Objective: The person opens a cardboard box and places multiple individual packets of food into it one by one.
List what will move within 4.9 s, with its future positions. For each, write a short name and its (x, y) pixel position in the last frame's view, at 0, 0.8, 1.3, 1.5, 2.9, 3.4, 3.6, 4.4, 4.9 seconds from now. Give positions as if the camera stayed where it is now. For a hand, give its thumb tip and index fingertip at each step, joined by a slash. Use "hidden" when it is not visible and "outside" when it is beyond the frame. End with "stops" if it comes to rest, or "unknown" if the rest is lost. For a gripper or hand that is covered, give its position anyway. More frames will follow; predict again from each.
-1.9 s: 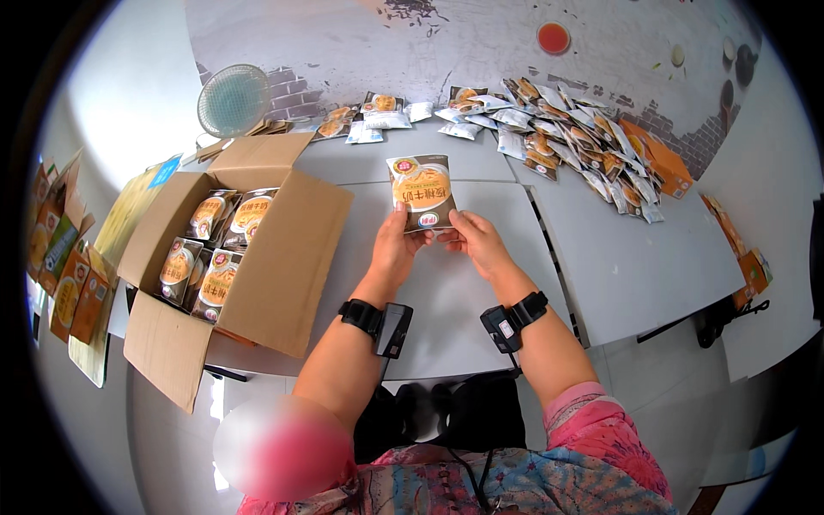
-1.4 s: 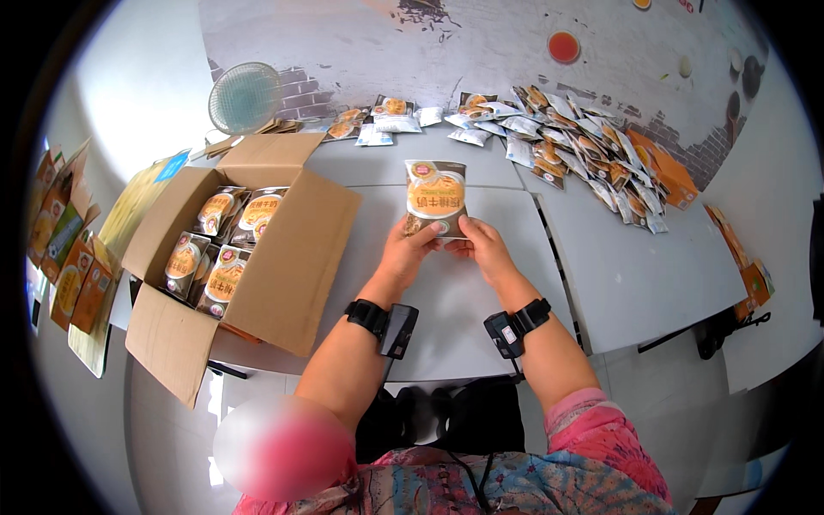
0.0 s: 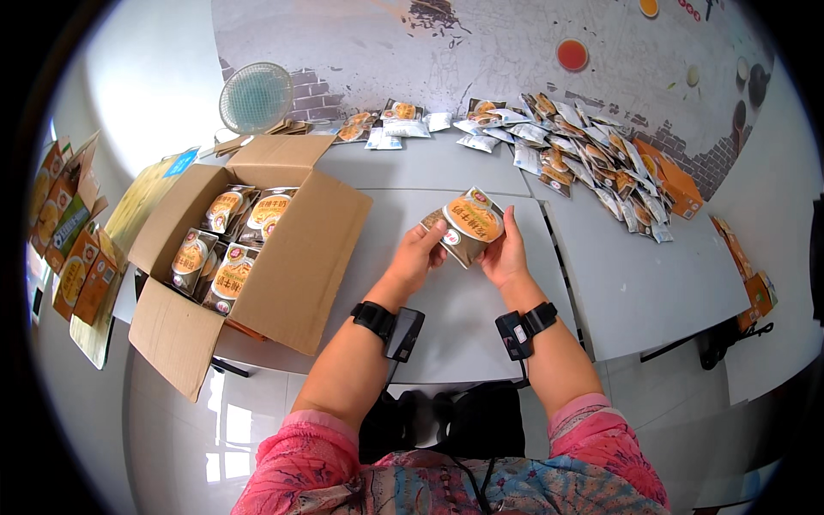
brown and orange food packet: (466, 225) (468, 218) (467, 211) (475, 206) (199, 215) (172, 249) (187, 246) (185, 255) (185, 255)
left hand: (443, 221)/(447, 238) (444, 221)/(443, 242) (432, 218)/(441, 229) (466, 239)/(470, 234) (193, 210)/(205, 209) (180, 233)/(184, 231) (187, 236)/(189, 230) (200, 204)/(213, 202) (417, 215)/(418, 230)
right hand: (510, 207)/(485, 211) (508, 210)/(488, 213) (511, 216)/(486, 214) (513, 215)/(488, 212) (492, 205)/(456, 210) (486, 207)/(452, 213) (495, 207)/(461, 213) (484, 208)/(453, 215) (497, 207)/(466, 212)

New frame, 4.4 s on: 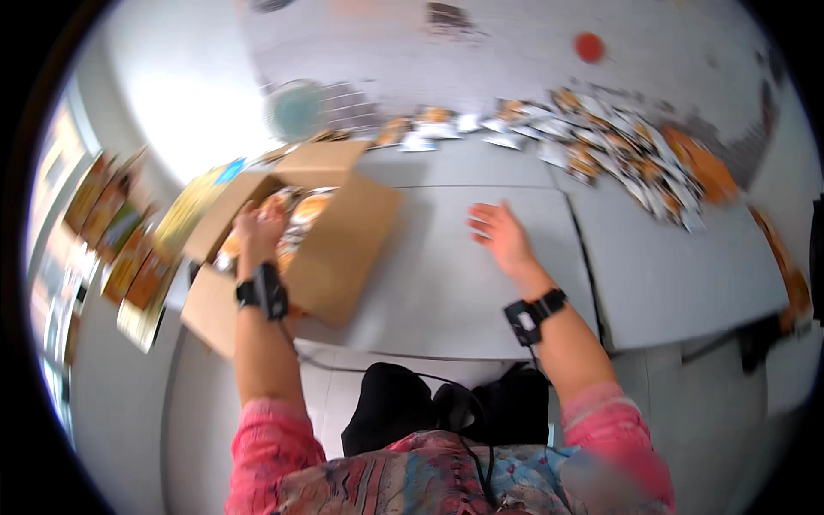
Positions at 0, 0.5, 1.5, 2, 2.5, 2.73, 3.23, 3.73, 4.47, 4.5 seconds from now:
brown and orange food packet: (583, 169) (583, 169) (583, 169) (581, 169) (578, 169) (577, 169) (474, 198) (476, 203) stops
left hand: (249, 203)/(261, 202) (438, 208)/(440, 222) (480, 241)/(472, 255) (498, 237)/(484, 252) (505, 233)/(493, 249) (508, 229)/(503, 243) (444, 207)/(460, 208) (441, 210)/(451, 206) (452, 214)/(464, 220) (460, 217)/(470, 226)
right hand: (502, 200)/(475, 208) (513, 198)/(487, 205) (568, 183)/(567, 186) (615, 185)/(611, 187) (601, 167)/(600, 170) (594, 167)/(587, 169) (485, 221)/(490, 228) (507, 204)/(492, 214) (522, 202)/(497, 205) (525, 201)/(500, 203)

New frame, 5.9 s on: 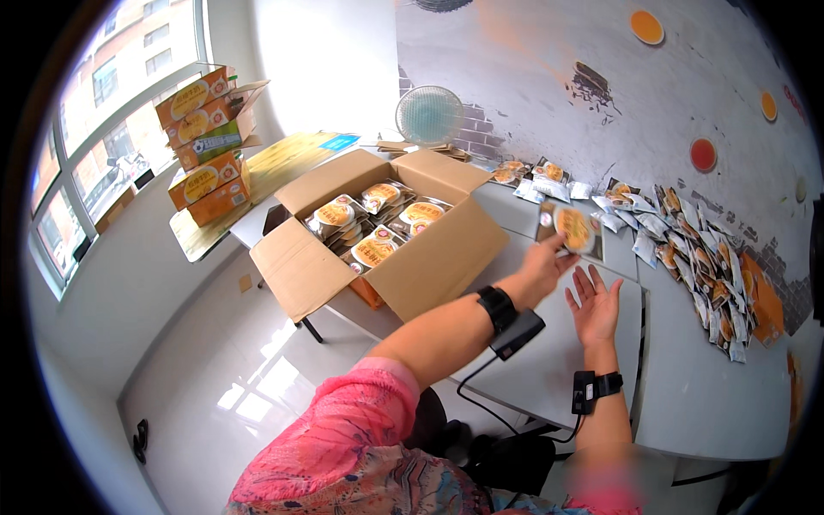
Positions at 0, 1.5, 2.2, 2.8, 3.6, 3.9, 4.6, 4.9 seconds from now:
brown and orange food packet: (570, 230) (377, 188) stops
left hand: (560, 231)/(568, 231) (391, 191)/(398, 193) (432, 163)/(433, 166) (568, 282)/(571, 285) (568, 301)/(569, 305) stops
right hand: (623, 279)/(590, 267) (617, 282)/(585, 276) (616, 286)/(587, 278) (628, 284)/(601, 275) (677, 304)/(675, 303) (704, 342)/(702, 339) (706, 340)/(703, 335) (713, 334)/(708, 335)

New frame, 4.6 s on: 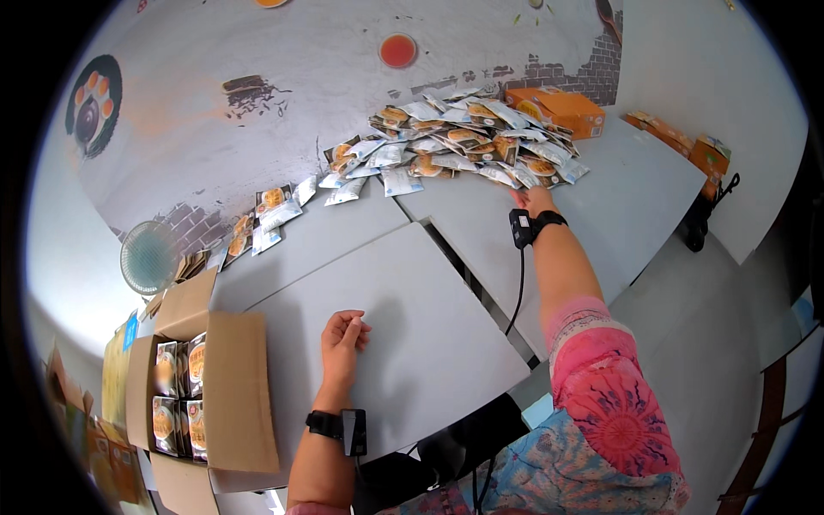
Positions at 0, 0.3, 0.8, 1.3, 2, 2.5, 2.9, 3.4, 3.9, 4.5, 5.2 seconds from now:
brown and orange food packet: (525, 176) (512, 186) (415, 244) (263, 339) (276, 364) (304, 377) (298, 379) (289, 385) (279, 381) (304, 370) (162, 381)
left hand: (348, 324)/(354, 322) (351, 321)/(356, 319) (353, 315)/(360, 315) (309, 306)/(327, 307) (293, 315)/(318, 301) (335, 322)/(344, 308) (317, 311)/(328, 315) (322, 309)/(336, 311) (352, 315)/(337, 303) (341, 313)/(338, 303) (158, 370)/(157, 354)
right hand: (517, 192)/(511, 192) (518, 185)/(515, 189) (472, 208)/(475, 216) (358, 290)/(361, 299) (351, 294)/(346, 302) (352, 289)/(347, 300) (351, 291)/(348, 300) (356, 286)/(355, 290) (354, 296)/(350, 296) (356, 281)/(350, 289) (360, 268)/(350, 284)

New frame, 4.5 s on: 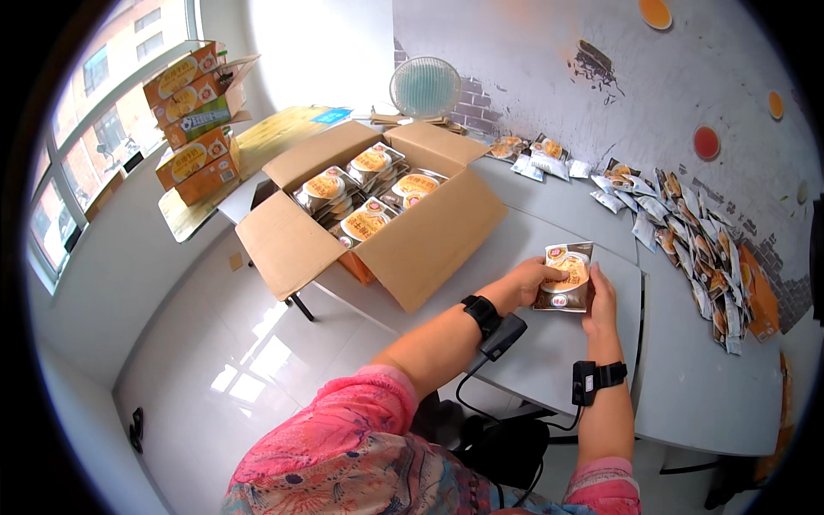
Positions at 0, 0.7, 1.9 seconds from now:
brown and orange food packet: (564, 277) (416, 164) (365, 214)
left hand: (567, 272)/(564, 265) (418, 156)/(420, 147) (370, 216)/(362, 197)

